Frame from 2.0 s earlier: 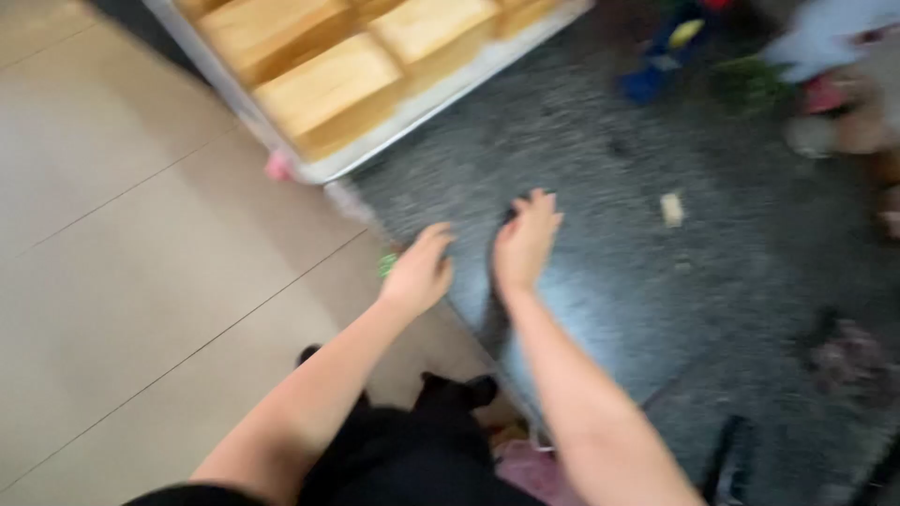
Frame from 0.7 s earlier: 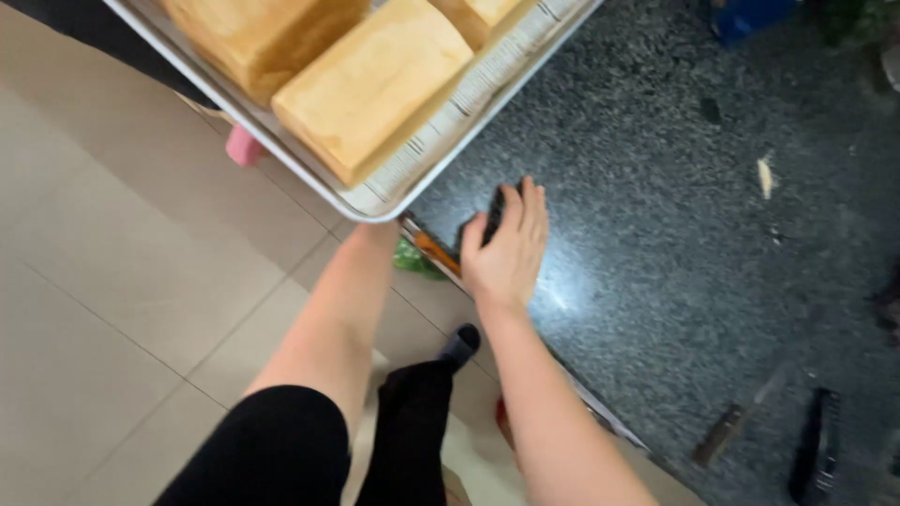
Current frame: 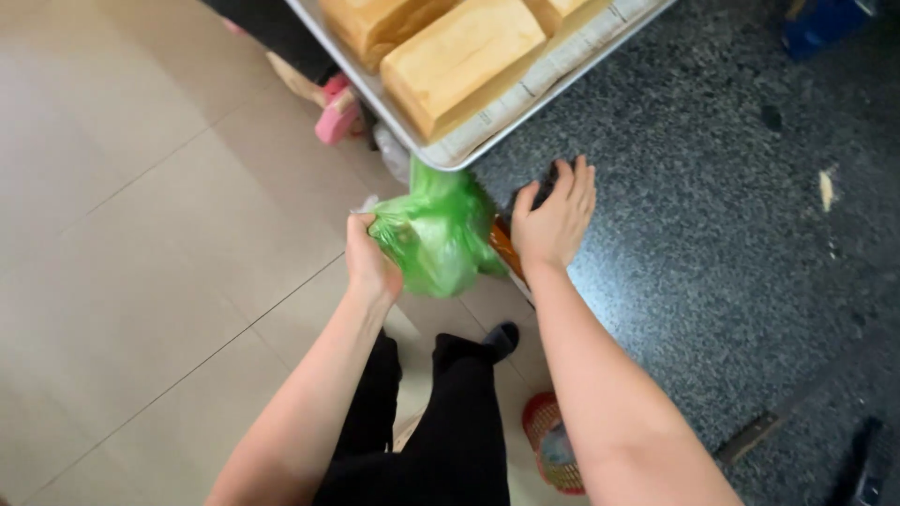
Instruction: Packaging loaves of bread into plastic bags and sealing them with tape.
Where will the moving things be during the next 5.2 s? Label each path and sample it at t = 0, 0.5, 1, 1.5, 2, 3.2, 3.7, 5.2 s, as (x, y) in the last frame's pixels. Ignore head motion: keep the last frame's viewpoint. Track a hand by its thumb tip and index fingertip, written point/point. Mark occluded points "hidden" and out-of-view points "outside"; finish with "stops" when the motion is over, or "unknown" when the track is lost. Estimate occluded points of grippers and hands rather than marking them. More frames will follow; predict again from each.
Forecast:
green plastic bag of clear bags: (436, 236) (392, 405) outside (750, 487) (732, 421) (759, 427) (759, 441) (691, 380)
left hand: (370, 215)/(385, 209) (302, 357)/(360, 315) outside (757, 412)/(729, 394) (728, 455)/(776, 448) (800, 431)/(817, 459) (779, 384)/(753, 368) (668, 349)/(662, 281)
right hand: (535, 185)/(563, 162) (516, 222)/(532, 205) (813, 498)/(740, 444) outside (744, 481)/(750, 487) (795, 482)/(793, 480) outside (711, 443)/(710, 437)

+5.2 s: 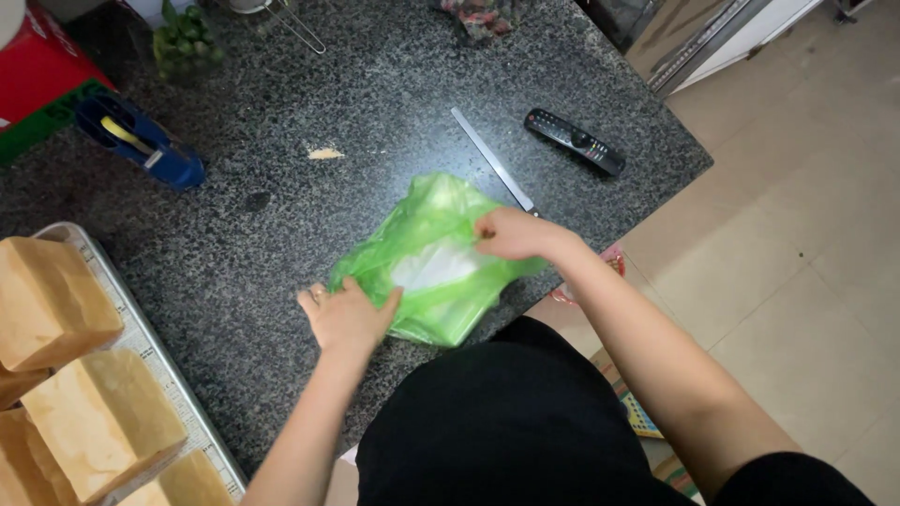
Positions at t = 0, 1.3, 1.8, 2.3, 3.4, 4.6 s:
green plastic bag of clear bags: (429, 263) (447, 256) (447, 251) (485, 88) (466, 79) (466, 79)
clear plastic bag: hidden hidden hidden hidden (464, 64) (246, 357)
left hand: (398, 291)/(344, 284) (381, 284)/(350, 259) (353, 256)/(345, 269) (387, 88)/(413, 81) (428, 338)/(402, 328) (150, 375)/(207, 389)
right hand: (482, 247)/(482, 238) (533, 230)/(546, 229) (539, 226)/(518, 218) (598, 51)/(560, 54) (458, 57)/(463, 55) (270, 270)/(267, 265)

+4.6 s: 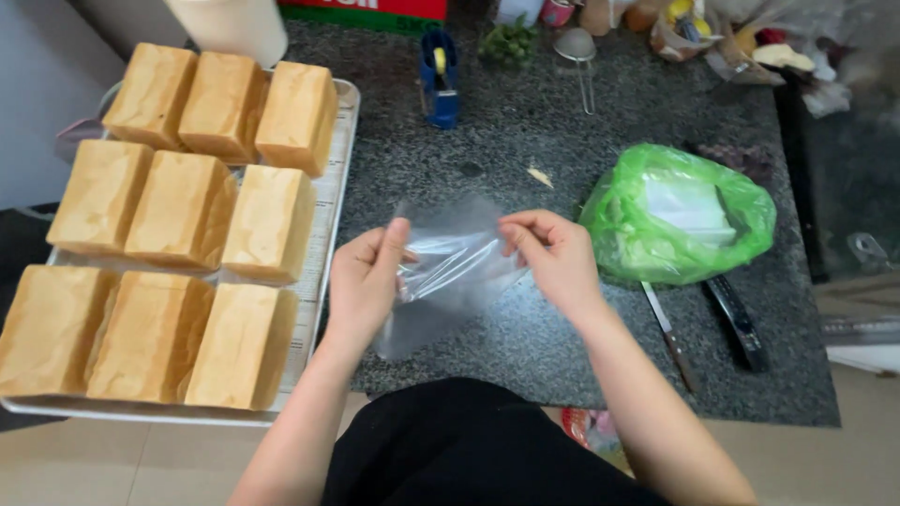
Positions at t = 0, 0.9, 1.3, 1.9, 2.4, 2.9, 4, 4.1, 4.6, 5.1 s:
clear plastic bag: (447, 270) (488, 273) (458, 286) (333, 372) (272, 435) outside (414, 305) (420, 289) (413, 281) (440, 261)
loaf of bread: (149, 337) (149, 337) (149, 337) (149, 337) (186, 358) (145, 319) (457, 254) stops
left hand: (404, 227)/(411, 268) (425, 268)/(425, 261) (446, 277)/(433, 281) (208, 352)/(241, 338) (214, 418)/(224, 392) (186, 391)/(87, 353) (406, 266)/(432, 193) (402, 269)/(431, 175) (369, 250)/(385, 151) (383, 222)/(406, 191)
right hand: (508, 230)/(503, 225) (669, 251)/(646, 237) (577, 239)/(569, 207) (352, 253)/(343, 248) (213, 299)/(227, 275) (289, 231)/(287, 233) (548, 265)/(551, 258) (529, 248)/(536, 227) (439, 244)/(437, 216) (468, 230)/(468, 226)

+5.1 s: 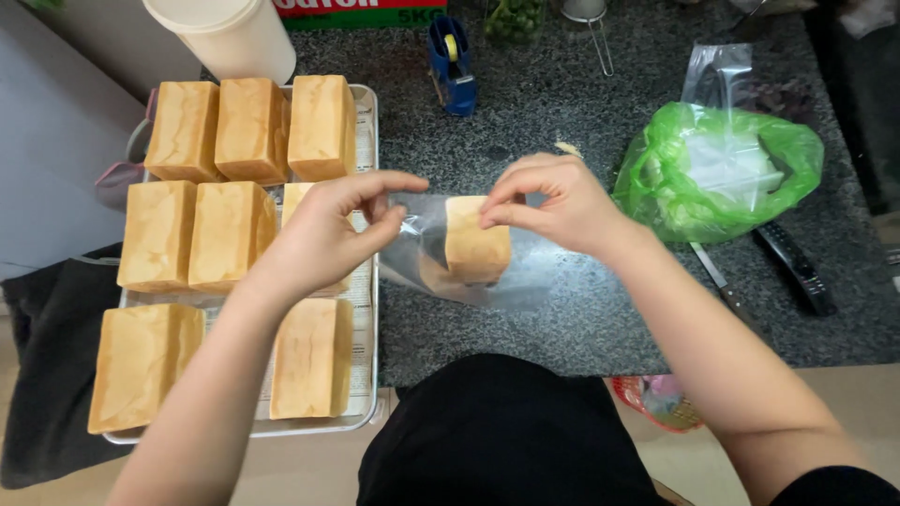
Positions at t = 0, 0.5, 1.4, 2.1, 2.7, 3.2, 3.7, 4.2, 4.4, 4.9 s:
clear plastic bag: (464, 253) (453, 243) (383, 211) (510, 303) (522, 277) (503, 268) (499, 271) (510, 276) (486, 218) (488, 253)
left hand: (402, 221)/(421, 186) (385, 218)/(382, 204) (357, 107)/(368, 114) (440, 230)/(448, 227) (448, 224)/(464, 222) (448, 233)/(462, 237) (446, 249)/(447, 246) (462, 303)/(482, 277) (441, 203)/(448, 206) (430, 238)/(457, 231)
right hand: (489, 218)/(489, 214) (532, 234)/(538, 225) (526, 115)/(522, 135) (528, 224)/(517, 223) (526, 221)/(517, 223) (520, 247)/(511, 242) (512, 252)/(501, 257) (509, 259)/(496, 257) (509, 256)/(501, 260) (530, 257)/(513, 246)

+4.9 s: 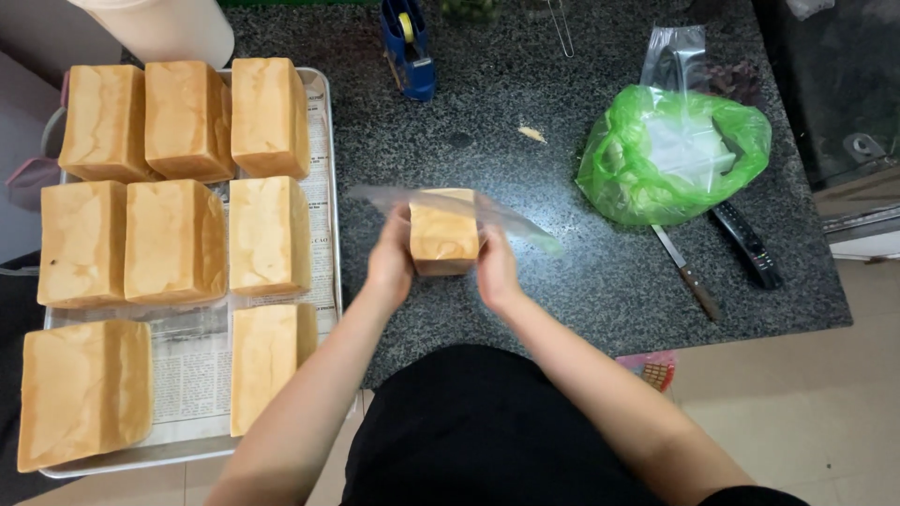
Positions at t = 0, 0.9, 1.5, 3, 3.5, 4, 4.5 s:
clear plastic bag: (453, 222) (453, 227) (452, 231) (426, 177) stops
loaf of bread: (443, 231) (443, 231) (441, 237) (422, 205) (420, 202) stops
left hand: (389, 209)/(418, 200) (392, 218)/(403, 203) (399, 229)/(427, 229) (415, 278)/(401, 256) (411, 273)/(406, 260) (417, 272)/(412, 268) (399, 261)/(397, 264)
right hand: (496, 224)/(478, 213) (492, 225)/(479, 211) (476, 231)/(456, 229) (458, 259)/(464, 237) (432, 251)/(436, 243) (420, 255)/(428, 246) (413, 269)/(422, 262)

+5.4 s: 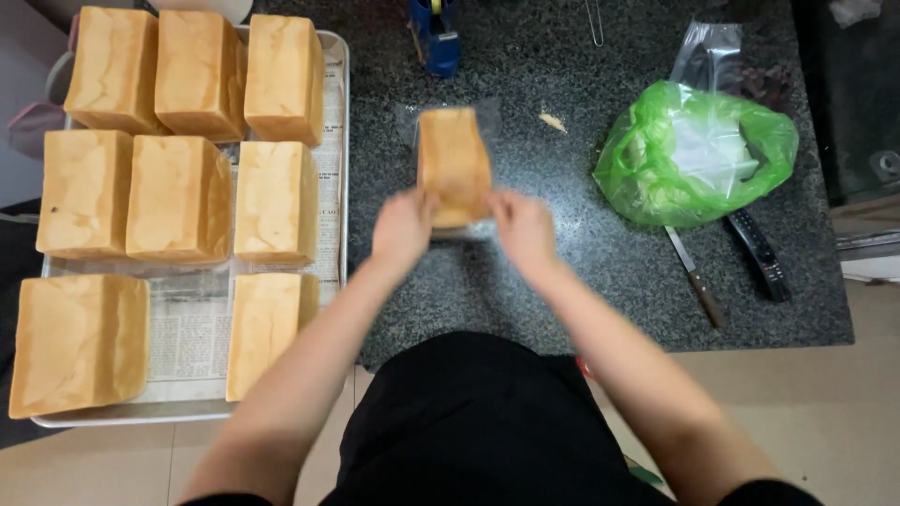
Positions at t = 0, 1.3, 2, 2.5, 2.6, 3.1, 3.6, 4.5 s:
clear plastic bag: (454, 169) (458, 205) (449, 164) (450, 162) (446, 160) (438, 155) (443, 156) (442, 164)
loaf of bread: (454, 166) (460, 205) (443, 194) stops
left hand: (432, 198)/(429, 203) (479, 251)/(472, 236) (380, 162)/(390, 101) (433, 201)/(401, 159) (425, 198)/(404, 160) (423, 199)/(403, 163) (429, 224)/(424, 178) (425, 80)/(429, 57)
right hand: (492, 199)/(485, 195) (438, 153)/(447, 148) (565, 180)/(562, 161) (464, 208)/(481, 175) (464, 202)/(478, 174) (443, 218)/(452, 175) (436, 222)/(439, 178) (420, 229)/(425, 179)

